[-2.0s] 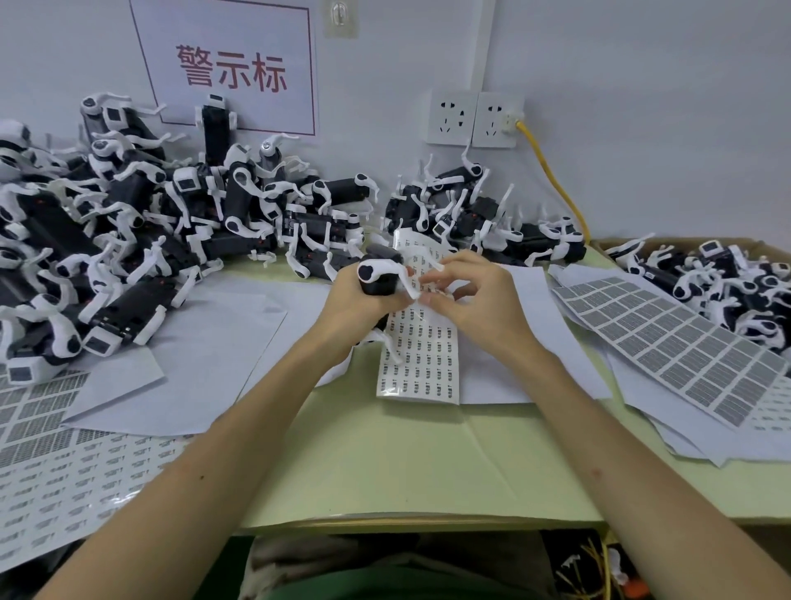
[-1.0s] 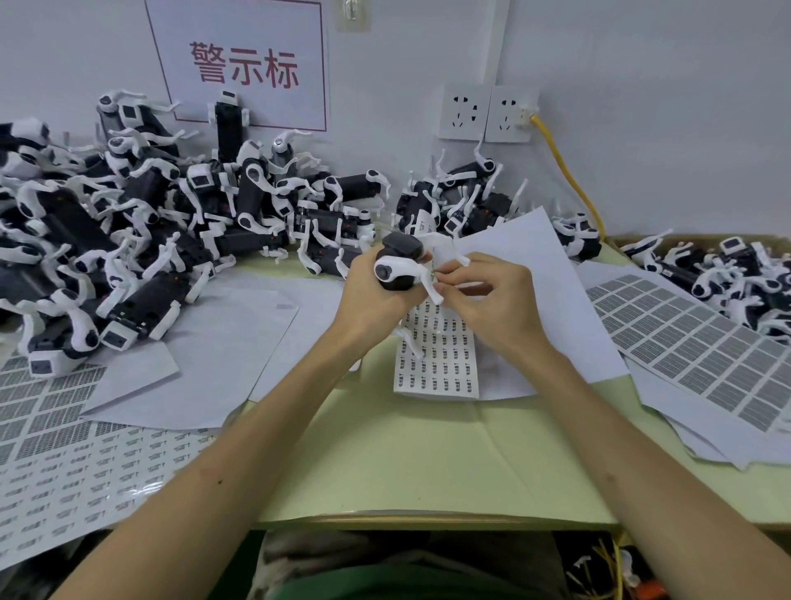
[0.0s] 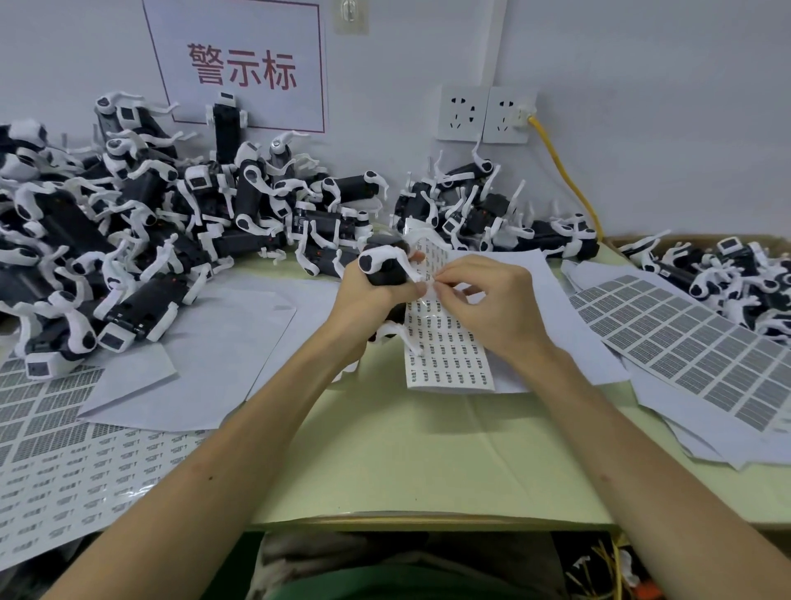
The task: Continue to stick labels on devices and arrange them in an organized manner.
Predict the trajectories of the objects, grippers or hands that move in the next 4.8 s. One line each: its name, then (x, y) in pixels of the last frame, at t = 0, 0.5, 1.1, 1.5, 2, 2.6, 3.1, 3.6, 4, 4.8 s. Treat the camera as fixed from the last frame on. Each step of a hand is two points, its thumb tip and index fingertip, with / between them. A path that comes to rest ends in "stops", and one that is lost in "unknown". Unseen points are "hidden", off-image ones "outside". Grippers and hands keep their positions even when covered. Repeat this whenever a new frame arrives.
white sheet of small labels: (450, 332) (445, 333) (448, 326) (446, 331) (453, 322) (449, 328) (447, 334) (450, 338) (449, 338) (471, 345)
left hand: (421, 292)/(406, 284) (420, 297)/(417, 286) (421, 293)/(417, 274) (423, 296)/(411, 286) (419, 292)/(418, 278) (421, 283)/(411, 270) (428, 291)/(410, 295) (428, 292)/(413, 293) (422, 295)/(411, 292) (414, 283)/(420, 266)
right hand: (443, 283)/(438, 282) (451, 267)/(448, 268) (434, 287)/(433, 279) (442, 282)/(438, 287) (436, 274)/(447, 232) (432, 276)/(434, 258) (435, 278)/(438, 272) (439, 278)/(436, 278) (444, 267)/(444, 270) (452, 269)/(449, 228)

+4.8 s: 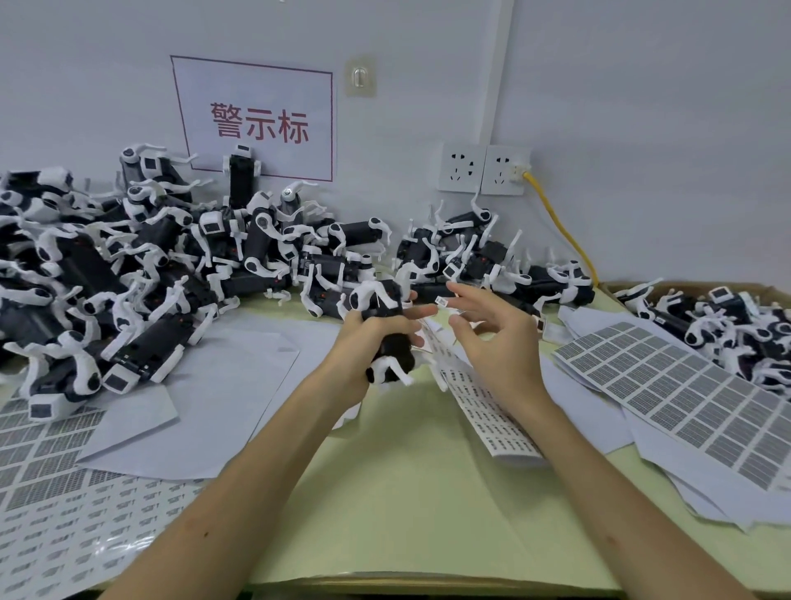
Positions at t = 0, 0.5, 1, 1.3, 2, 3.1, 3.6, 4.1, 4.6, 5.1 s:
black and white robot dog toy: (389, 335) (393, 334) (396, 339) (393, 335) (422, 326) (412, 327) (412, 328) (413, 328) (426, 328) (428, 334)
white sheet of small labels: (472, 393) (471, 413) stops
small white sticker: (441, 302) (444, 305) (447, 309) (439, 313) (434, 316) (430, 323) (429, 325) (430, 325) (435, 315) hidden
left hand: (417, 330)/(422, 313) (422, 328)/(426, 307) (427, 335)/(429, 317) (426, 319)/(415, 316) (442, 340)/(420, 299) (440, 339)/(393, 294) (435, 342)/(391, 295) (440, 339)/(393, 289) (444, 337)/(411, 275) (441, 351)/(431, 283)
right hand: (454, 317)/(450, 279) (453, 312)/(443, 295) (450, 312)/(452, 315) (444, 318)/(447, 322) (436, 318)/(434, 315) (433, 321)/(430, 321) (431, 322)/(431, 322) (432, 326)/(433, 332) (446, 310)/(442, 317) (432, 320)/(449, 328)

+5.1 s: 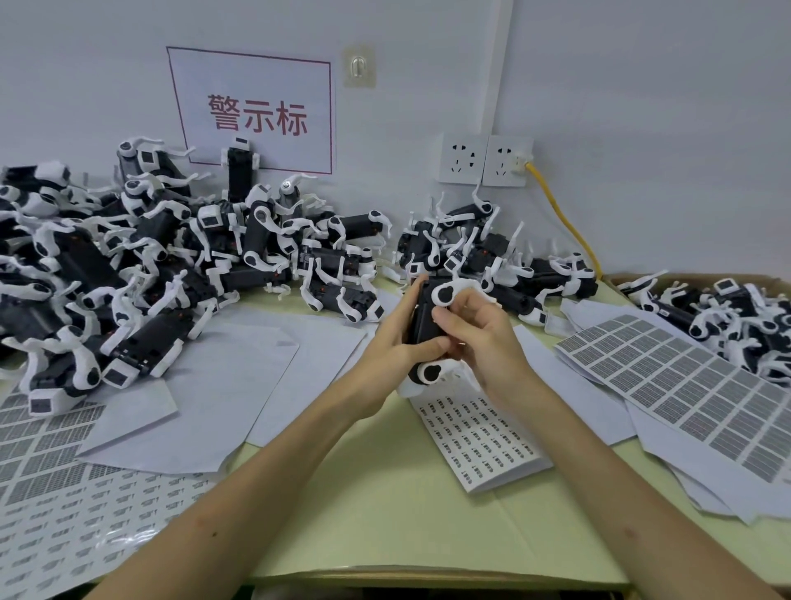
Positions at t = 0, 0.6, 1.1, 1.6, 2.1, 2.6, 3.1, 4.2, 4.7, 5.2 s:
black and white robot dog toy: (428, 328) (423, 332) (420, 334) (421, 335) stops
left hand: (441, 344)/(431, 276) (432, 305)/(442, 297) (416, 309)/(438, 301) (424, 321)/(438, 310) (423, 318)/(436, 301) (424, 316)/(434, 298) (428, 321)/(435, 302) (424, 326)/(437, 302) stops
right hand: (432, 313)/(449, 321) (438, 321)/(450, 329) (434, 326)/(439, 335) stops

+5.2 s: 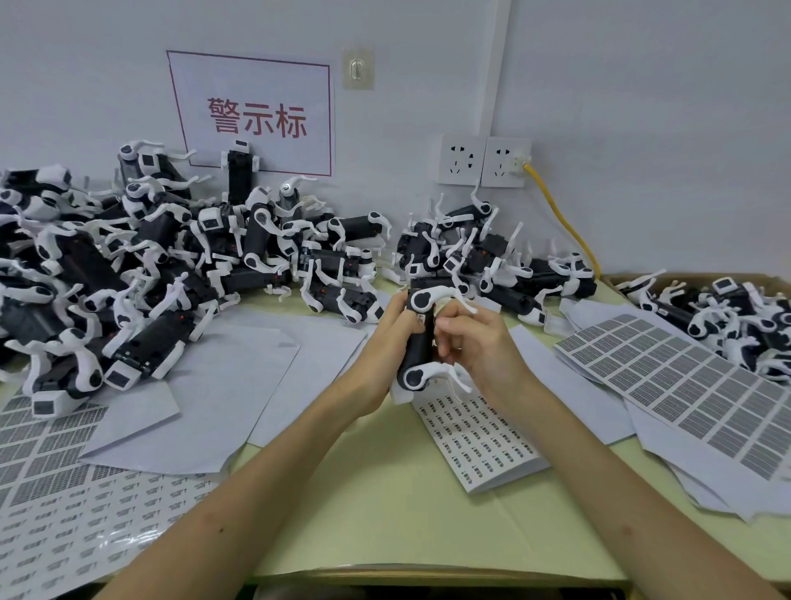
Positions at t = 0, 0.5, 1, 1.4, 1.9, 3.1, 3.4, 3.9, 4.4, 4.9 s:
black and white robot dog toy: (418, 340) (418, 337) (437, 353) (644, 207) hidden hidden hidden hidden hidden hidden
black and white robot dog toy: (340, 301) (340, 301) (340, 301) (340, 301) (340, 301) (353, 302) (388, 283) (424, 296) (424, 298) (406, 291)
small white sticker: (421, 319) (422, 316) (453, 339) hidden hidden hidden hidden hidden hidden hidden
left hand: (423, 327)/(437, 305) (423, 325)/(437, 310) (430, 311)/(452, 335) (391, 303)/(423, 321) (423, 334)/(437, 346) (342, 294)/(346, 314) (349, 273)/(360, 283) (378, 287)/(393, 292) (408, 281)/(416, 281) (393, 289)/(380, 273)
right hand: (435, 325)/(439, 332) (498, 307)/(501, 321) (468, 322)/(457, 323) (632, 261)/(594, 249) (525, 302)/(509, 303) (443, 343)/(430, 334) (436, 331)/(437, 293) (416, 337)/(430, 282) (437, 313)/(429, 278) (438, 313)/(430, 285)

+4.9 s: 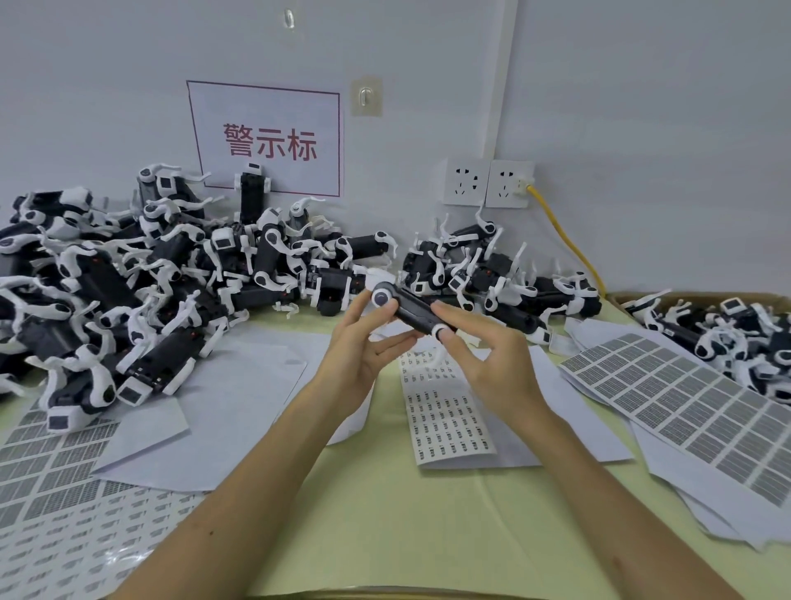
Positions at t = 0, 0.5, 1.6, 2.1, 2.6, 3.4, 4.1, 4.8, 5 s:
black and white robot dog toy: (412, 310) (375, 317) (380, 329) (373, 326) stops
white sheet of small labels: (456, 403) (453, 404) (472, 344) (461, 352) (459, 375) (459, 382) (490, 431) stops
left hand: (399, 309)/(386, 292) (381, 323)/(340, 302) (376, 333)/(349, 294) (404, 318)/(410, 339) (422, 338)/(437, 337) (427, 336)/(434, 344) (436, 357)/(422, 341) (433, 344)/(448, 333) (432, 346)/(447, 331)
right hand: (443, 333)/(435, 305) (441, 361)/(451, 347) (479, 322)/(486, 303) (467, 335)/(466, 315) (439, 338)/(439, 318) (439, 349)/(437, 345) (453, 335)/(446, 318) (451, 338)/(450, 334) (451, 337)/(451, 337)

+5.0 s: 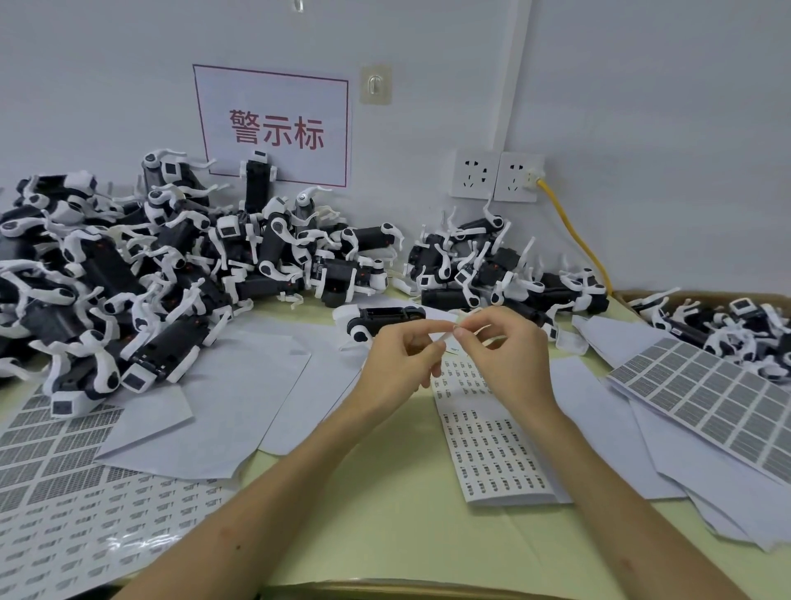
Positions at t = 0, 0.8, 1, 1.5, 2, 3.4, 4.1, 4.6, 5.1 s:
black and white robot dog toy: (382, 319) (373, 312) (378, 298) (428, 322) (434, 324) (439, 323) (440, 324) (439, 327) (420, 328)
left hand: (439, 339)/(454, 325) (378, 328)/(364, 299) (399, 305)/(369, 302) (446, 329)/(436, 317) (448, 326)/(445, 312) (450, 336)/(447, 307) (454, 337)/(451, 308) (452, 339)/(450, 314) (429, 315)/(443, 325)
right hand: (458, 331)/(459, 331) (459, 325)/(458, 321) (456, 325)/(453, 313) (454, 320)/(450, 320) (456, 315)/(451, 321) (461, 314)/(461, 323) (462, 314)/(462, 318) (462, 314)/(477, 334) (479, 307)/(485, 323)

